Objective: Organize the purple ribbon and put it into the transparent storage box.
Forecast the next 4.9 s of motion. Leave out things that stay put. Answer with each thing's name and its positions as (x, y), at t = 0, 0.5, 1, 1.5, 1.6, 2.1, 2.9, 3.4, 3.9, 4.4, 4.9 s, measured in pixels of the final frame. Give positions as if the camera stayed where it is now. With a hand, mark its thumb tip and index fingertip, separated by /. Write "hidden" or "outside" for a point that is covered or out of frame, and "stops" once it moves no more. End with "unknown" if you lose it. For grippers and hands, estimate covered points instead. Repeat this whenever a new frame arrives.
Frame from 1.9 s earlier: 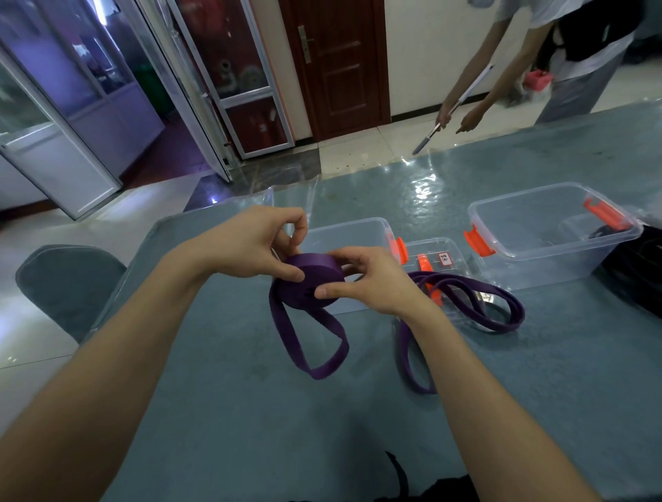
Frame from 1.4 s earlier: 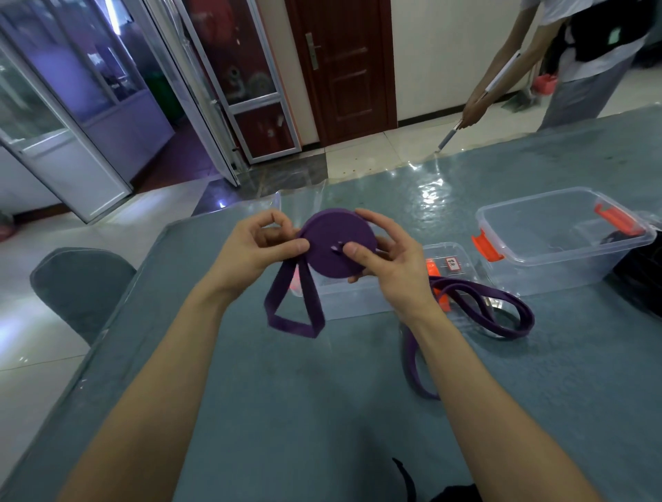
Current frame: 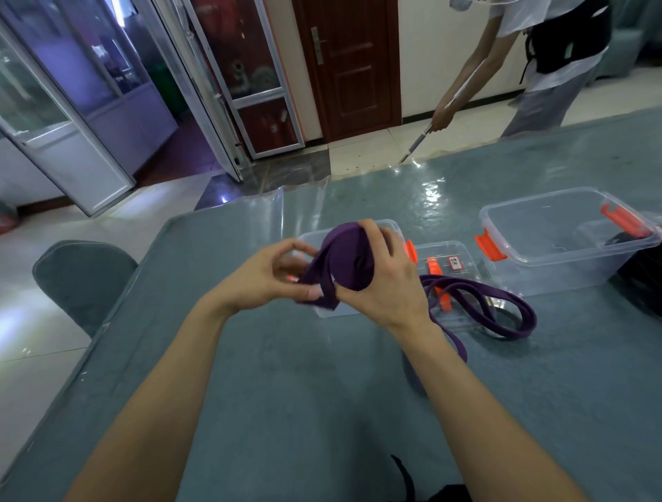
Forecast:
purple ribbon: (343, 261) (374, 252) (383, 269) (345, 279) (335, 285) (296, 286) (260, 292) (286, 247) (305, 275) (337, 225) (349, 230)
left hand: (316, 294)/(317, 259) (303, 341)/(298, 322) (285, 309)/(275, 307) (303, 306)/(298, 291) (305, 280)/(304, 266) (283, 292)/(279, 282) (244, 288)/(249, 274) (251, 261)/(260, 244) (285, 265)/(291, 254) (308, 206)/(312, 210) (326, 229)/(325, 221)
right hand: (335, 285)/(363, 223) (354, 273)/(390, 220) (369, 291)/(403, 240) (339, 310)/(356, 245) (332, 315)/(342, 249) (291, 317)/(297, 251) (267, 296)/(270, 284) (291, 249)/(297, 236) (312, 266)/(318, 251) (351, 215)/(350, 217) (363, 227)/(360, 234)

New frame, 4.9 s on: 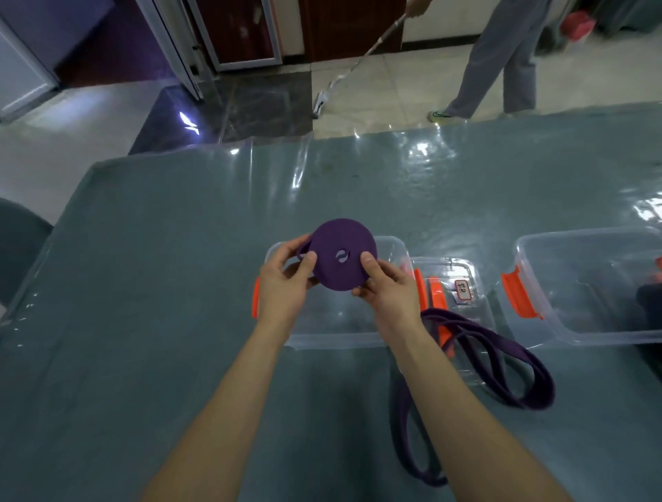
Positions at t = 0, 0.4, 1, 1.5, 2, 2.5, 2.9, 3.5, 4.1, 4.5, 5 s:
purple ribbon: (342, 255) (343, 286) (340, 296) (333, 299) (332, 300) (331, 297) (342, 298) stops
purple ribbon: (465, 378) (465, 378) (465, 378) (465, 378) (465, 378) (465, 378) (465, 378) (450, 372) outside outside (319, 460)
left hand: (311, 254)/(310, 240) (320, 272)/(327, 259) (326, 290)/(332, 283) (326, 294)/(326, 287) (318, 295)/(320, 295) (319, 303)/(313, 296) (342, 320)/(338, 309) (351, 337)/(350, 313) (371, 498)/(362, 402) outside/(251, 499) outside/(277, 432)
right hand: (363, 257)/(357, 261) (345, 283)/(362, 271) (322, 317)/(360, 288) (319, 322)/(352, 290) (323, 323)/(354, 292) (316, 327)/(342, 292) (388, 297)/(388, 291) (389, 429)/(447, 392) outside outside (417, 462)/(429, 432)

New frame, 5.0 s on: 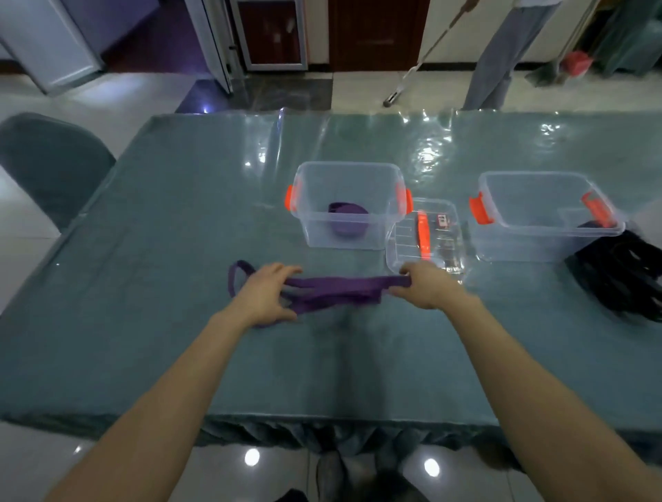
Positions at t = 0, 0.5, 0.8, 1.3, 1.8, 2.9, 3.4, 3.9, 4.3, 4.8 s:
purple ribbon: (326, 291) (313, 310) (317, 307) (308, 293) (320, 283) (267, 211) (199, 66) (263, 62) (335, 230) (345, 271)
left hand: (296, 317)/(298, 273) (261, 346)/(262, 328) (243, 331)/(245, 319) (255, 243)/(255, 241) (345, 266)/(349, 248) (263, 67)/(253, 64) outside outside (365, 126)/(373, 95) (358, 215)/(359, 185)
right hand: (393, 292)/(404, 282) (399, 310)/(388, 285) (402, 308)/(396, 278) (390, 311)/(384, 294) (390, 253)/(372, 240) (289, 48)/(276, 8) outside outside (393, 90)/(386, 51) (393, 201)/(387, 207)

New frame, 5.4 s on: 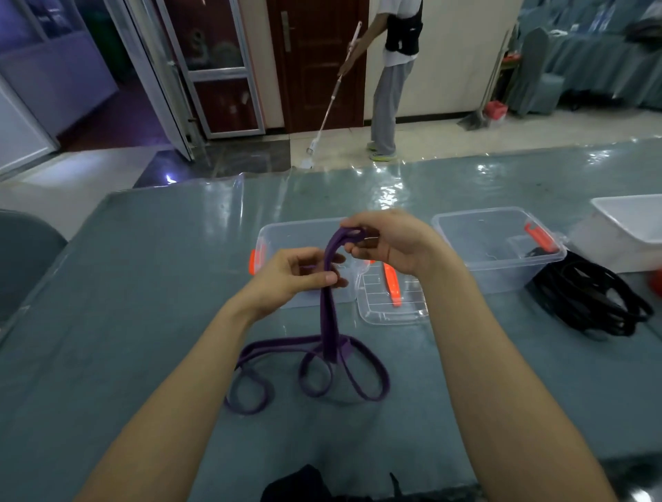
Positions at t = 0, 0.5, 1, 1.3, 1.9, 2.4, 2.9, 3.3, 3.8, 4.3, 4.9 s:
purple ribbon: (324, 333) (305, 333) (303, 327) (301, 327) (299, 330) (305, 331) (307, 327) (308, 326) (315, 321) (306, 326) (313, 323)
left hand: (332, 281)/(336, 263) (309, 279)/(313, 266) (305, 269)/(313, 260) (302, 272)/(310, 261) (313, 276)/(323, 256) (314, 278)/(320, 264) (315, 263)/(325, 251) (318, 258)/(324, 246) (323, 249)/(324, 233) (317, 273)/(320, 250) (316, 265)/(306, 253)
right hand: (343, 226)/(345, 232) (352, 266)/(352, 265) (326, 290)/(336, 279) (330, 287)/(333, 266) (327, 272)/(333, 265) (331, 274)/(340, 266) (322, 272)/(329, 265) (330, 257)/(333, 251) (332, 253)/(331, 246) (322, 280)/(326, 273) (325, 273)/(326, 261)

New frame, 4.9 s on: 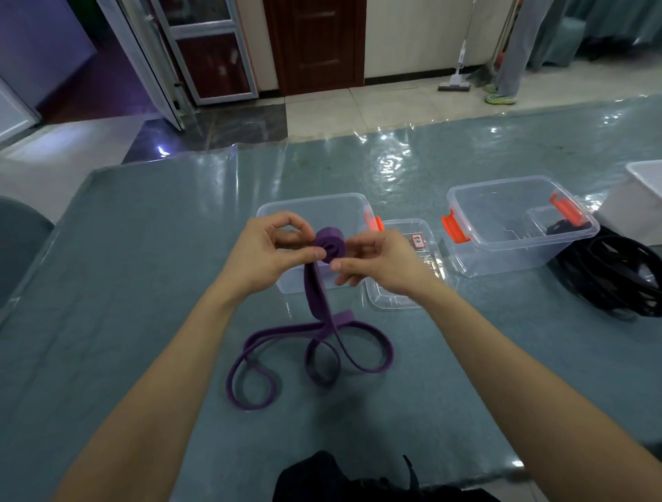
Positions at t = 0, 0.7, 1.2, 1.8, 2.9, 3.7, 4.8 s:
purple ribbon: (321, 321) (334, 311) (367, 313) (389, 329) (289, 370) (304, 352) (295, 362)
left hand: (322, 256)/(310, 242) (344, 248)/(331, 229) (405, 242)/(402, 205) (421, 272)/(417, 243) (295, 299)/(297, 275) (319, 302)/(321, 281) (284, 338)/(293, 312)
right hand: (332, 264)/(332, 250) (358, 249)/(355, 234) (414, 235)/(410, 221) (421, 255)/(419, 244) (308, 298)/(305, 256) (328, 297)/(330, 275) (300, 334)/(299, 317)

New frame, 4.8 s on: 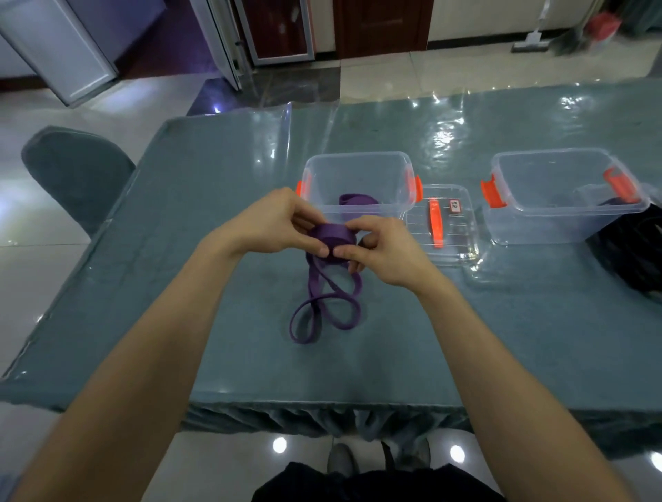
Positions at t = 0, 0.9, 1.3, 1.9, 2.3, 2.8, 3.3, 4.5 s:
purple ribbon: (330, 274) (340, 241) (368, 281) (378, 236) (322, 225) (301, 201) (291, 245) (304, 192)
left hand: (323, 254)/(332, 236) (341, 215)/(341, 194) (366, 253)/(368, 243) (372, 217)/(370, 196) (311, 201)/(315, 184) (296, 189)/(293, 170) (289, 236)/(289, 219) (261, 218)/(275, 208)
right hand: (336, 253)/(337, 238) (360, 203)/(362, 190) (379, 257)/(382, 237) (385, 211)/(385, 196) (329, 205)/(334, 188) (312, 188)/(313, 178) (295, 239)/(299, 219) (318, 185)/(319, 164)

